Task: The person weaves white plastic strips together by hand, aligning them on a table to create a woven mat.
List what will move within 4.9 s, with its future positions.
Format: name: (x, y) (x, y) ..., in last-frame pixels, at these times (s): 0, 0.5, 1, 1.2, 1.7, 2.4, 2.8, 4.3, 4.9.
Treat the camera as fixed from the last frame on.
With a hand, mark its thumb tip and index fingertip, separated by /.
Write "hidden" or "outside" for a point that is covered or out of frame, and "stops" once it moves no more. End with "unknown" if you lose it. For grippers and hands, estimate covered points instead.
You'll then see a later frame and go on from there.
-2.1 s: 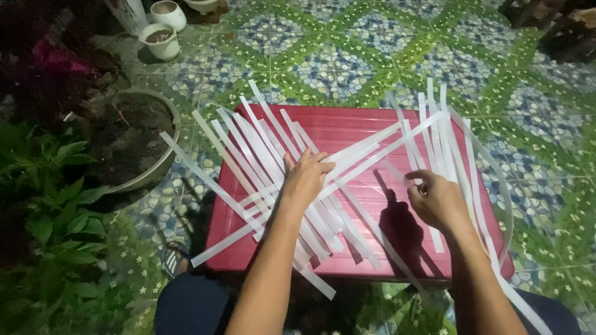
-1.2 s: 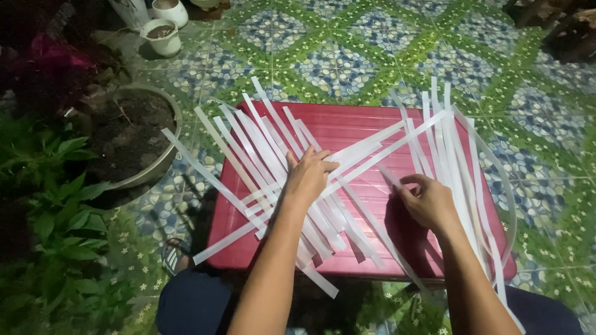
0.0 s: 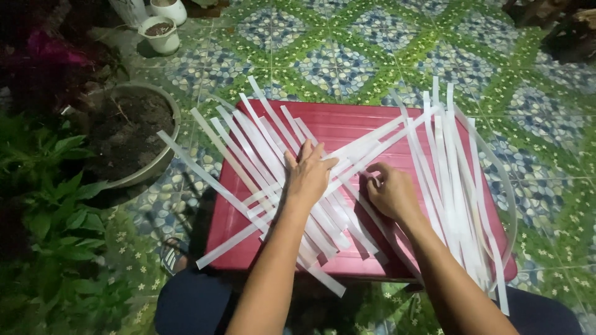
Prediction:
white plastic strip: (424, 228) (427, 224) (396, 203) stops
left hand: (325, 169)/(336, 164) (331, 170)/(341, 161) (329, 173)/(348, 162) (329, 174)/(349, 162) (329, 173)/(347, 163) (328, 173)/(347, 162) (328, 171)/(346, 162) (327, 170)/(347, 161) (327, 170)/(339, 171)
right hand: (369, 181)/(367, 172) (374, 168)/(371, 161) (368, 161)/(366, 153) (370, 142)/(372, 132) (365, 135)/(388, 110) (373, 130)/(394, 96) (374, 127)/(388, 98) (359, 116)/(368, 111) (339, 154)/(345, 135)

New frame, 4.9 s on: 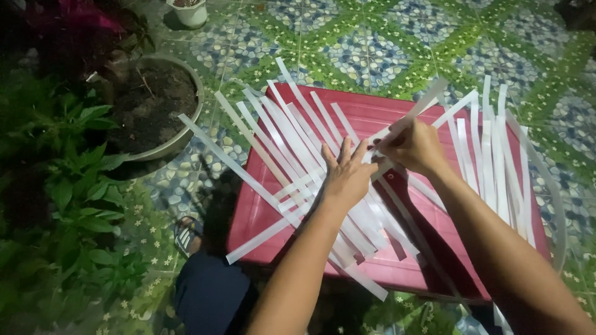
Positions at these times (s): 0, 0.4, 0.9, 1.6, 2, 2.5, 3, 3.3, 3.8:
white plastic strip: (438, 202) (440, 195) (440, 194) (448, 196) (452, 202) (425, 194) (414, 189) (408, 189) (404, 190)
left hand: (364, 170)/(376, 172) (363, 169)/(375, 172) (362, 168)/(377, 169) (364, 169)/(380, 167) (366, 168)/(374, 157) (365, 167)/(371, 156) (367, 167)/(367, 166) stops
right hand: (377, 153)/(385, 133) (375, 157)/(374, 139) (382, 156)/(377, 136) (393, 155)/(413, 116) (422, 181)/(418, 174) (398, 176)/(399, 168) (398, 183)/(396, 173) (391, 180)/(389, 171) (389, 177)/(387, 168)

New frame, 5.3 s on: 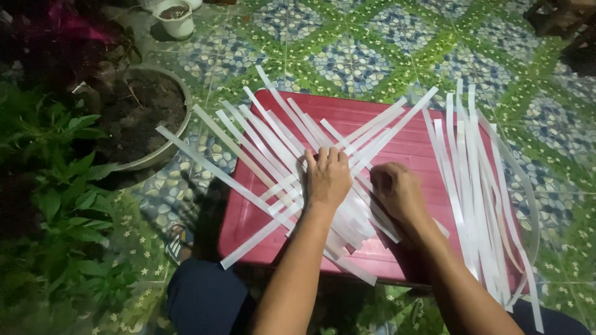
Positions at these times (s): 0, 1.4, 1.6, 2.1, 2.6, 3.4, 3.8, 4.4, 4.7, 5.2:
left hand: (340, 162)/(341, 159) (341, 162)/(342, 164) (341, 162)/(341, 165) (340, 163)/(343, 165) (339, 159)/(341, 154) (321, 156)/(333, 148) (339, 223)/(306, 182) (335, 235)/(312, 188) (338, 234)/(315, 187) (328, 243)/(309, 223)
right hand: (375, 184)/(371, 174) (368, 172)/(367, 165) (376, 175)/(376, 166) (370, 172)/(369, 165) (348, 177)/(347, 164) (345, 181)/(341, 171) (346, 181)/(343, 167) (331, 184)/(326, 180) (332, 176)/(330, 172) (330, 176)/(333, 163)

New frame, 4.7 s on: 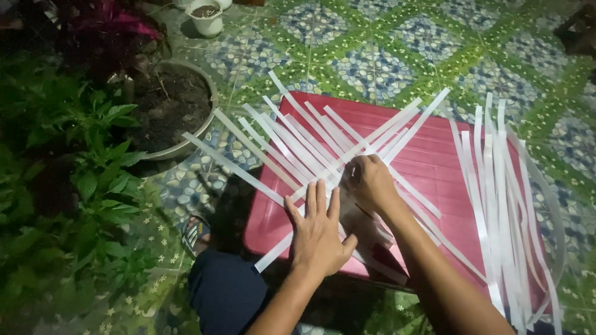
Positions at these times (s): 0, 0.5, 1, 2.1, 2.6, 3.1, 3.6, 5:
left hand: (355, 234)/(337, 186) (346, 241)/(328, 221) (357, 233)/(334, 188) stops
right hand: (352, 177)/(350, 173) (348, 178)/(352, 165) (343, 173)/(350, 162) (367, 151)/(370, 155) (360, 161)/(362, 166) (358, 159)/(363, 168) (371, 146)/(373, 142) (373, 160)/(358, 161)

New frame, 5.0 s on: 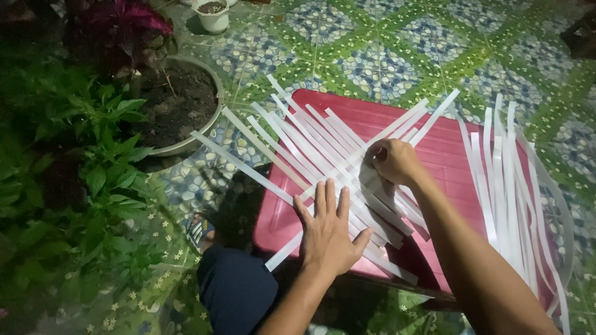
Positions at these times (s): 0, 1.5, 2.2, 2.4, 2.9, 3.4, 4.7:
woven mat of white plastic strips: (348, 174) (343, 183) (340, 184) (344, 184) (346, 181) (342, 177) (338, 173)
left hand: (373, 227)/(345, 185) (355, 216)/(323, 182) (350, 215)/(320, 185) (352, 214)/(323, 186) (348, 214)/(321, 182) (338, 205)/(314, 179) (360, 204)/(344, 173)
right hand: (383, 160)/(367, 160) (358, 182)/(348, 170) (369, 193)/(336, 167) (367, 188)/(340, 169) (372, 185)/(346, 157) (365, 194)/(343, 167) (365, 187)/(344, 162)

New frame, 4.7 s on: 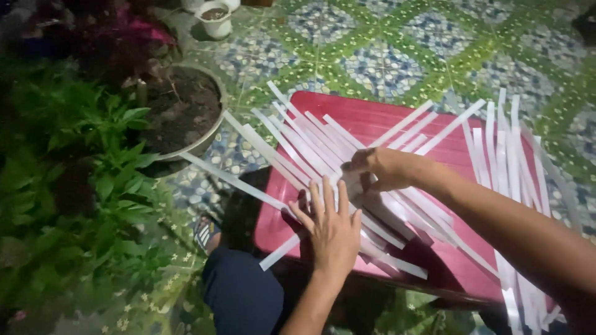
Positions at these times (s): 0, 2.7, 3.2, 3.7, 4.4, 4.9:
woven mat of white plastic strips: (343, 181) (357, 189) stops
white plastic strip: hidden (585, 203) (584, 211) (582, 221) (395, 259) (392, 263)
long white plastic strip: (293, 212) (309, 220) (309, 220) (309, 220) (309, 220) (307, 215)
right hand: (367, 194)/(344, 170) outside unknown

